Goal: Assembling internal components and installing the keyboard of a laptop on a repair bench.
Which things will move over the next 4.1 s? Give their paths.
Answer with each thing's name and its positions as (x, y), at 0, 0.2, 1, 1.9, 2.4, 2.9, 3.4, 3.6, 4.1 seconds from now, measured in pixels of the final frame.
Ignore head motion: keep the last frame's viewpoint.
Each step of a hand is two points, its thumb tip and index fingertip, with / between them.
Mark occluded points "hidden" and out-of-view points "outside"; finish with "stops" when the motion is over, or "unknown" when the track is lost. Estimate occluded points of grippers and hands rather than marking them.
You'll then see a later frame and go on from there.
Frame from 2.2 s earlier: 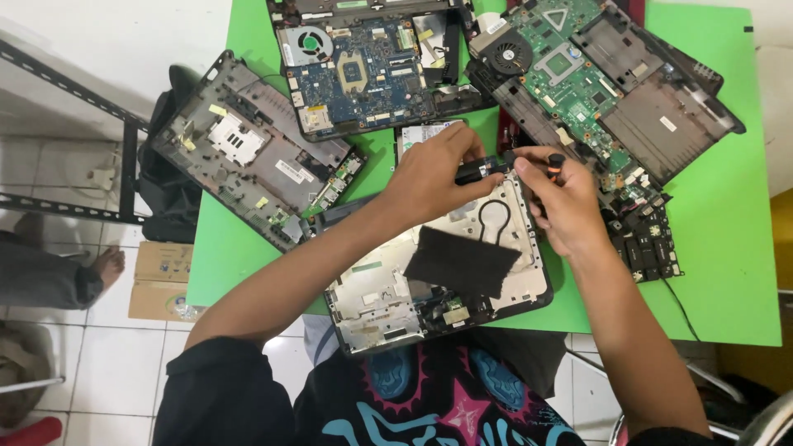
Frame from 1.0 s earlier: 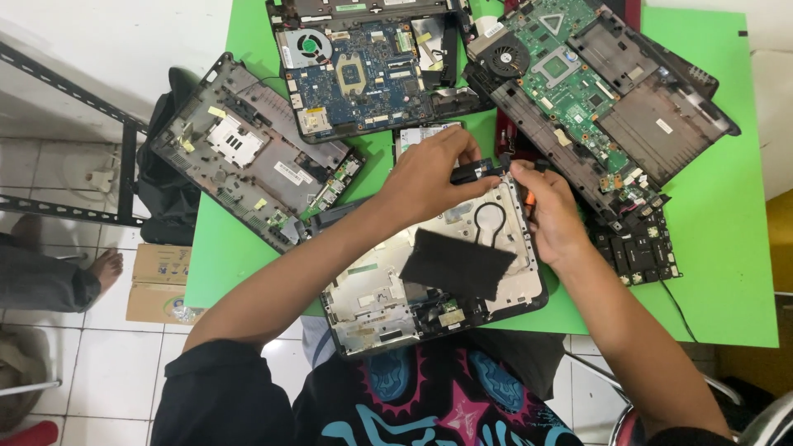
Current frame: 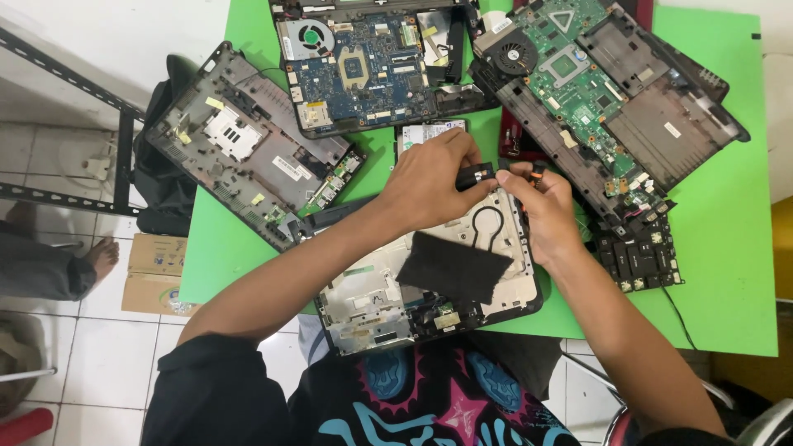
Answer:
orange and black screwdriver: (537, 173) (535, 174) (540, 176) (559, 190) (553, 187) (549, 185) (535, 205) (534, 205) (544, 195)
left hand: (486, 186)/(477, 166) (488, 187)/(476, 168) (489, 186)/(478, 167) (494, 173)/(509, 143) stops
right hand: (497, 176)/(502, 175) (500, 177)/(503, 177) (505, 177)/(509, 177) (514, 181)/(513, 167) stops

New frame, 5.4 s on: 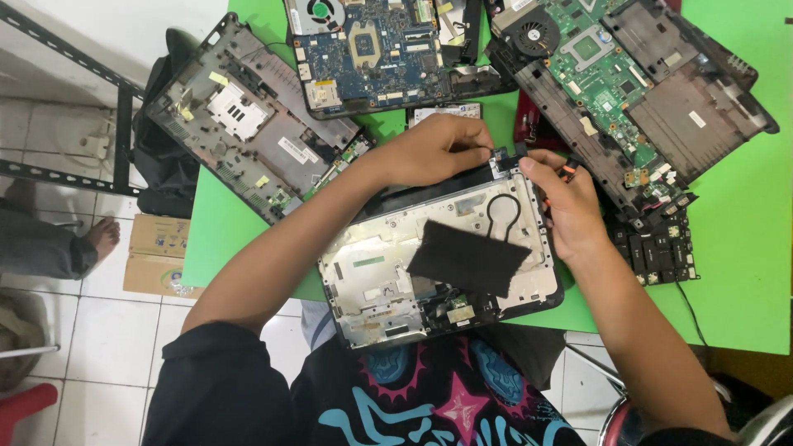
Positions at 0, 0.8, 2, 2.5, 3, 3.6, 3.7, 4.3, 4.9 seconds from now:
laptop top case with silver keyboard: (432, 250) (432, 251) (432, 234) (568, 107) (349, 56) (344, 56) (361, 75) (394, 162) (423, 220)
orange and black screwdriver: (566, 171) (562, 171) (560, 180) (663, 133) (544, 148) (533, 180) (559, 172) (571, 187) (557, 225)
left hand: (485, 152)/(488, 159) (485, 158)/(487, 163) (475, 151)/(476, 162) outside (342, 18)/(383, 18) (314, 32)/(344, 21) (300, 26)/(335, 12) (270, 36)/(313, 25) (470, 199)/(477, 191)
right hand: (521, 159)/(521, 159) (514, 161)/(521, 163) (506, 193)/(507, 177) (610, 105)/(592, 115) (487, 152)/(489, 138) (520, 191)/(525, 181) (539, 174)/(537, 160) (517, 178)/(509, 169) (524, 227)/(525, 237)

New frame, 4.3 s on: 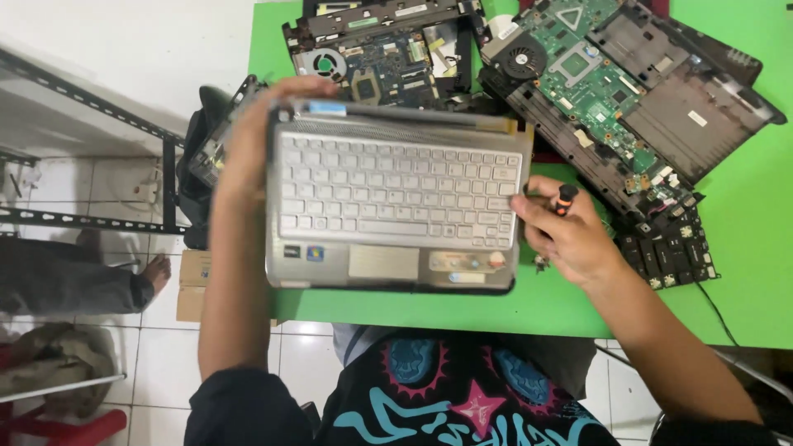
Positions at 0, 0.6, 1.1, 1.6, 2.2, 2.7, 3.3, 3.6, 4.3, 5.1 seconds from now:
laptop top case with silver keyboard: (396, 196) (431, 243) (439, 249) (443, 244) (443, 242) (442, 243) (445, 245) (445, 247) (452, 260) (473, 269)
orange and black screwdriver: (563, 204) (559, 239) (585, 242) (575, 237) (572, 236) (571, 235) (572, 244) (584, 248) (491, 191) (503, 194)
left hand: (282, 104)/(317, 87) (472, 221)/(478, 213) (486, 209)/(481, 201) (498, 209)/(488, 203) (501, 209)/(488, 201) (489, 219)/(491, 213) (493, 217)/(490, 218) (374, 186)/(394, 181) (352, 169)/(359, 168) (469, 207)/(473, 201)
right hand: (511, 200)/(504, 191) (527, 243)/(529, 252) (544, 236)/(540, 238) (542, 235)/(538, 239) (540, 233)/(538, 239) (540, 233)/(536, 240) (541, 243)/(544, 255) (546, 245)/(569, 231) (473, 187)/(483, 197) (482, 197)/(499, 197)

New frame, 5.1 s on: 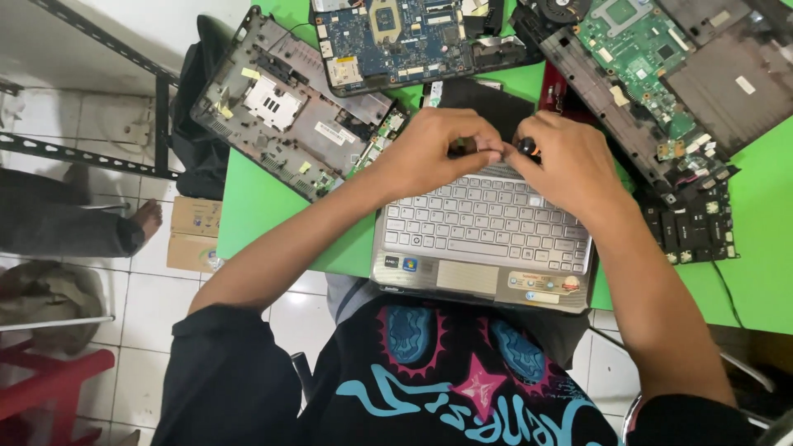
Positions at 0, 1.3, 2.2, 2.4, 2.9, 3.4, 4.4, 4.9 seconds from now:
orange and black screwdriver: (528, 147) (545, 132) (545, 156) (563, 147) (619, 129) (608, 128) (544, 134) (645, 97)
black rectangular sheet: (486, 103) (486, 103) (486, 103) (486, 103) (498, 105) (505, 81) (482, 81) (487, 92)
small silver keycap: hidden hidden (497, 115) (508, 118) (563, 84) (553, 89) (496, 117) (496, 117)
left hand: (494, 155)/(500, 148) (457, 127)/(460, 118) (493, 130)/(491, 109) (508, 125)/(510, 112) (484, 129)/(494, 93) (464, 97)/(486, 87) (465, 116)/(449, 121) (452, 84)/(455, 90)
right hand: (505, 150)/(523, 151) (519, 119)/(521, 112) (507, 125)/(497, 121) (512, 124)/(510, 105) (574, 81)/(571, 74) (564, 88)/(559, 81) (512, 117)/(504, 109) (721, 63)/(670, 60)

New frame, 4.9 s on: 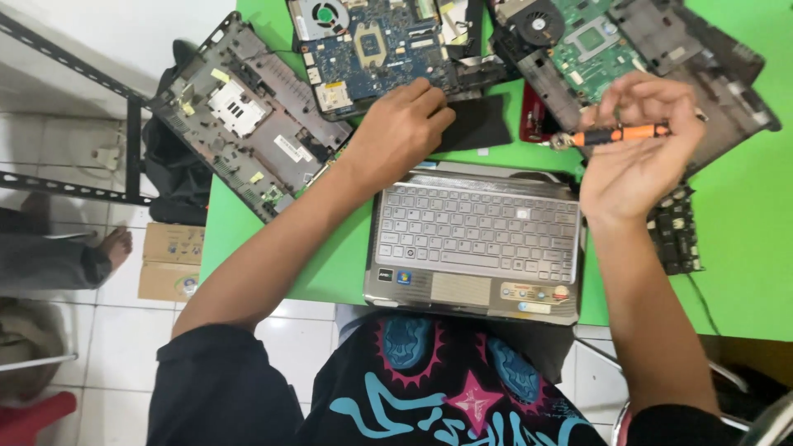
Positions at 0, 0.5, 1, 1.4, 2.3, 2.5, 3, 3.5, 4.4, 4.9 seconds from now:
laptop top case with silver keyboard: (475, 240) (475, 240) (475, 239) (473, 242) (472, 245) (474, 244) (474, 245) (465, 242) (456, 251) (455, 251)
orange and black screwdriver: (616, 134) (545, 116) (509, 122) (502, 122) (500, 118) (499, 118) (499, 118) (501, 119) (506, 130) (506, 130)
black rectangular sheet: (468, 124) (456, 54) (394, 61) stops
left hand: (434, 116)/(438, 122) (422, 67)/(418, 51) (497, 207)/(502, 203) (508, 211)/(507, 213) (522, 212)/(511, 193) (522, 208)/(511, 194) (519, 209)/(508, 195) (505, 222)/(507, 216) (486, 223)/(489, 219) (493, 221)/(494, 215)
right hand: (682, 105)/(637, 101) (545, 121)/(543, 113) (520, 139)/(510, 132) (498, 144)/(500, 135) (509, 133)/(499, 128) (513, 134)/(498, 129) (511, 135)/(497, 129) (503, 143)/(496, 132) (514, 213)/(506, 190) (508, 219)/(501, 188)

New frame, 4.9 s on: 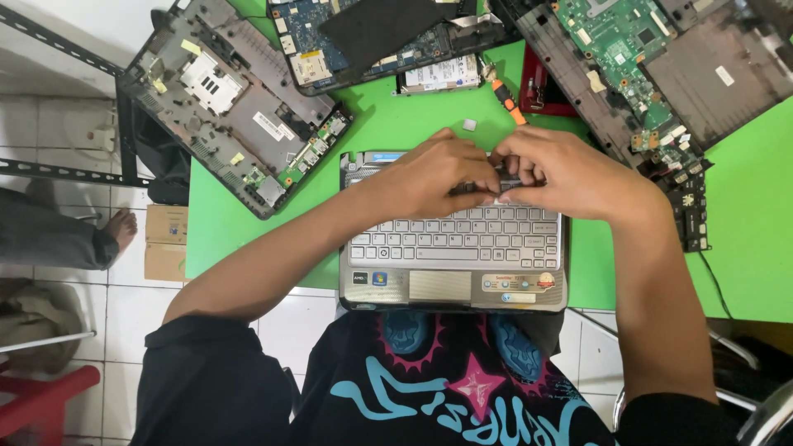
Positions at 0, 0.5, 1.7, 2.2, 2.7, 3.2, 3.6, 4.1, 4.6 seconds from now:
small silver keycap: hidden (486, 199) (454, 132) (456, 125) stops
left hand: (491, 201)/(492, 195) (479, 205)/(485, 194) (454, 139)/(457, 124) (477, 191)/(474, 188) (471, 208)/(470, 196) (472, 203)/(474, 198) (468, 199)/(469, 202) (469, 202)/(473, 196) (473, 211)/(478, 202)
right hand: (508, 198)/(500, 165) (512, 197)/(512, 172) (504, 204)/(494, 172) (504, 205)/(504, 173) (504, 201)/(501, 170) (502, 203)/(497, 167) (502, 205)/(514, 178) (504, 199)/(507, 171) (504, 199)/(503, 168)

